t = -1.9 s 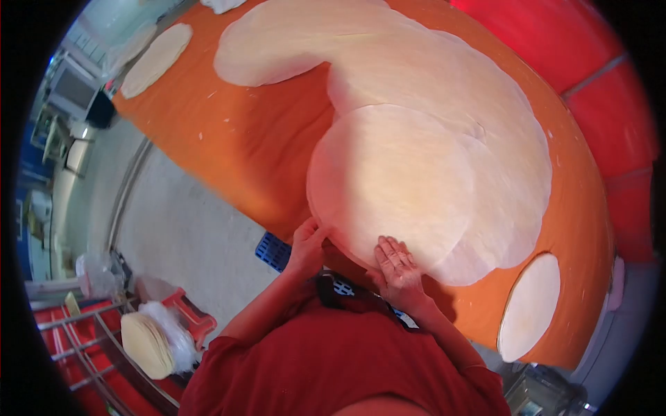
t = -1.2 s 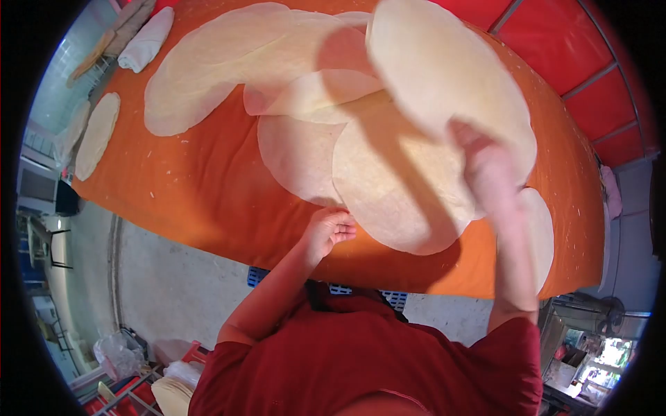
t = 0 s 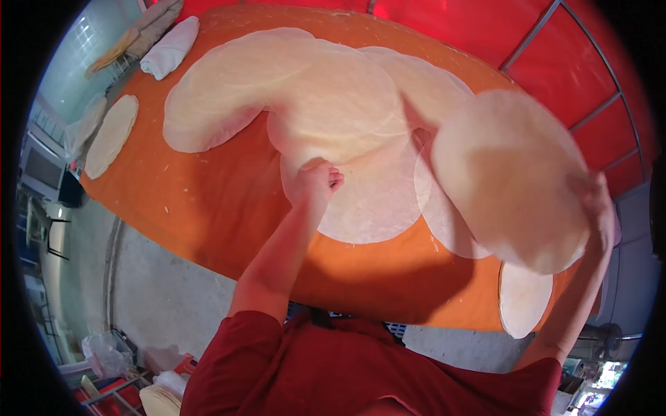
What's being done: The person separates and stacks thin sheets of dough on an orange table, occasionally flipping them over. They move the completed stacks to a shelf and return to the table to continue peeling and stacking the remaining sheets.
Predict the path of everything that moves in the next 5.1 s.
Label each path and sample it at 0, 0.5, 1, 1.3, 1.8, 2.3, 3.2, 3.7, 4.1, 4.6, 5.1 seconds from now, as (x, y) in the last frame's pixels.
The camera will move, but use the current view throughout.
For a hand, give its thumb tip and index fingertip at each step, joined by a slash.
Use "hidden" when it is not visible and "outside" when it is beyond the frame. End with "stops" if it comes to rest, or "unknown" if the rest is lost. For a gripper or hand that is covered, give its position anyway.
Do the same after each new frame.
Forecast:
stack of round dough sheets: (512, 179) (402, 185) (318, 195) (312, 208) (335, 193) (336, 226) (498, 243) (487, 279) stops
thin round dough sheet: (338, 114) (305, 201) (282, 285) hidden hidden hidden hidden hidden hidden hidden hidden
left hand: (330, 161)/(331, 165) (280, 263)/(285, 276) (225, 260)/(252, 247) (220, 268)/(256, 246) (249, 238)/(248, 218) (270, 242)/(270, 232) (499, 212)/(494, 200) (503, 268)/(497, 256) (503, 272)/(511, 252) stops
right hand: (577, 177)/(573, 171) (425, 182)/(417, 172) (319, 261)/(313, 250) (295, 284)/(287, 262) (426, 172)/(418, 165) (409, 242)/(413, 227) (570, 288)/(578, 280) (539, 314)/(543, 311) (545, 284)/(547, 279) (541, 283)/(543, 276) (542, 277)/(542, 275)

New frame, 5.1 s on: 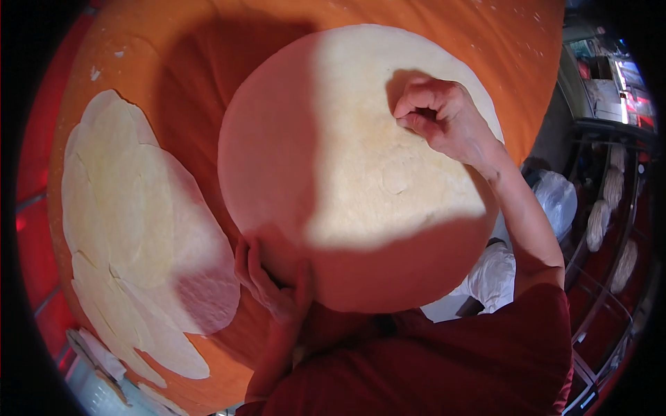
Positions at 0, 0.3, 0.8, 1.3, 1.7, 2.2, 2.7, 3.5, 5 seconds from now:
stack of round dough sheets: (358, 168) (358, 167) (358, 166) (359, 166) (358, 167) (361, 165) (388, 129) stops
stack of round dough sheets: hidden hidden hidden hidden hidden hidden hidden (110, 276) (197, 348)
left hand: (300, 260)/(252, 242) (299, 259)/(253, 241) (299, 257)/(252, 242) (301, 256)/(253, 242) (301, 256)/(253, 242) (294, 258)/(254, 241) (210, 341)/(186, 352) (195, 325)/(186, 314) (201, 305)/(199, 285)
right hand: (416, 111)/(408, 114) (409, 116)/(409, 117) (410, 109)/(408, 111) (428, 112)/(422, 109) (426, 112)/(419, 104) (426, 161)/(422, 104) (255, 328)/(210, 301) (102, 225)/(105, 214) (454, 292)/(433, 199)

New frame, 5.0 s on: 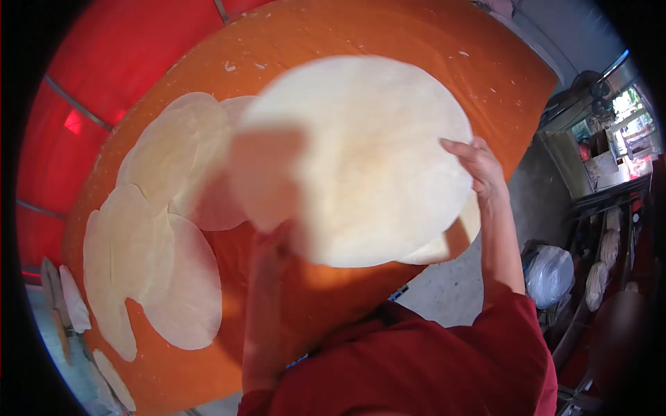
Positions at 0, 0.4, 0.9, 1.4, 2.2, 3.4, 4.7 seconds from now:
stack of round dough sheets: (352, 161) (410, 186) (408, 185) (411, 142) stops
stack of round dough sheets: hidden hidden hidden hidden (106, 263) (105, 182) (167, 318)
left hand: (283, 225)/(284, 217) (357, 212)/(353, 206) (367, 217)/(347, 213) (194, 279)/(189, 272) (138, 299)/(134, 292) (141, 266)/(144, 258) (181, 356)/(170, 346)
right hand: (444, 143)/(437, 133) (492, 170)/(496, 164) (479, 193)/(485, 182) (321, 168)/(315, 157) (117, 232)/(115, 230) (115, 168)/(118, 167) (209, 347)/(197, 337)

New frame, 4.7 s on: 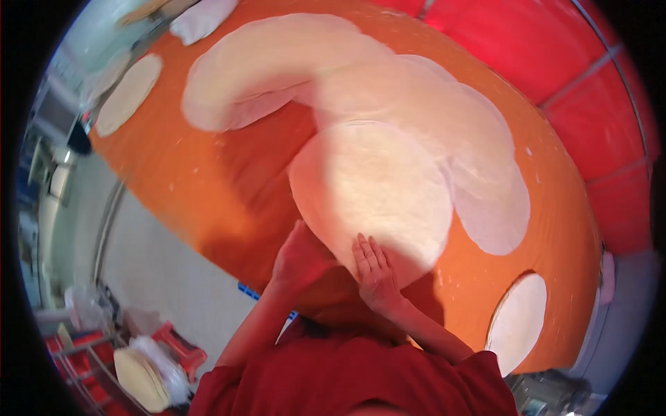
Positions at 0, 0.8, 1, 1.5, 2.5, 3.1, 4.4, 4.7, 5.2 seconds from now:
stack of round dough sheets: (371, 203) (446, 136) (426, 150) (420, 143) (430, 199) (358, 243) (321, 155) (360, 205) (363, 219)
left hand: (319, 235)/(328, 215) (310, 126)/(311, 124) (281, 80)/(282, 81) (272, 54)/(272, 60) (297, 262)/(304, 250) (303, 244)/(317, 233) (279, 197)/(294, 193) (301, 213)/(306, 201) (306, 210)/(298, 201)
right hand: (361, 268)/(363, 248) (454, 191)/(450, 183) (429, 218)/(430, 201) (433, 222)/(433, 204) (453, 207)/(450, 212) (362, 287)/(360, 265) (412, 217)/(409, 204) (453, 265)/(456, 253) (431, 264)/(438, 258)

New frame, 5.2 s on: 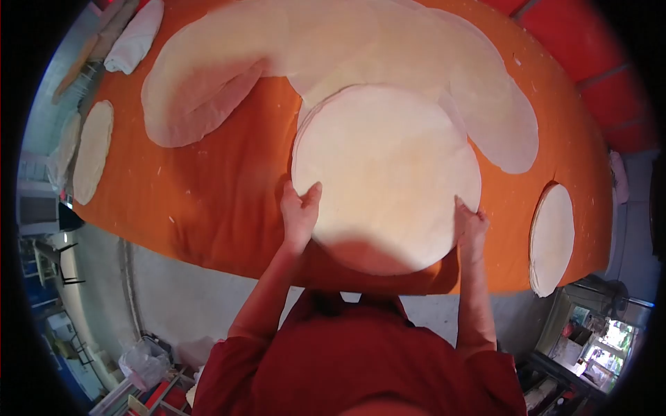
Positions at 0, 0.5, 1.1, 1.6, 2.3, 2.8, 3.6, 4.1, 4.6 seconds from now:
stack of round dough sheets: (386, 180) (395, 190) (412, 192) (478, 207) (565, 250) (564, 245) (551, 225) stops
stack of round dough sheets: (213, 73) (213, 73) (213, 73) (213, 73) (213, 73) (213, 73) (206, 60) (204, 61) (198, 177)
left hand: (319, 187)/(307, 180) (332, 208)/(325, 198) (345, 214)/(337, 206) (353, 164)/(350, 143) (533, 239)/(532, 223) (540, 228)/(540, 228) (186, 106)/(198, 105) (180, 103)/(186, 101) (257, 291)/(270, 287)
right hand: (462, 202)/(466, 193) (472, 205)/(475, 200) (488, 218)/(486, 207) (477, 237)/(487, 221) (561, 264)/(562, 260) (559, 268)/(561, 265) (468, 198)/(470, 194) (468, 194)/(471, 194) (378, 126)/(378, 114)

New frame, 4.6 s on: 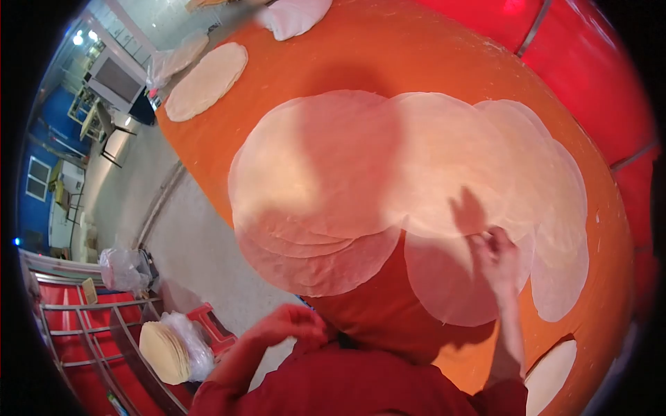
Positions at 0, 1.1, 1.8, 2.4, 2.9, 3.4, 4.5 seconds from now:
stack of round dough sheets: (315, 192) (280, 197) (279, 206) (280, 214) (275, 200) (282, 192) (282, 192)
thin round dough sheet: hidden hidden hidden hidden (424, 157) (422, 115) (273, 188)
left hand: (312, 315)/(322, 317) (259, 208)/(247, 199) (252, 229)/(246, 213) (221, 215)/(253, 214) (222, 214)/(224, 197) (241, 213)/(241, 200) (342, 207)/(356, 201)
right hand: (480, 244)/(485, 234) (290, 184)/(278, 161) (276, 218)/(268, 199) (263, 165)/(236, 144) (385, 245)/(389, 214) (487, 146)/(483, 145) (384, 247)/(382, 220)

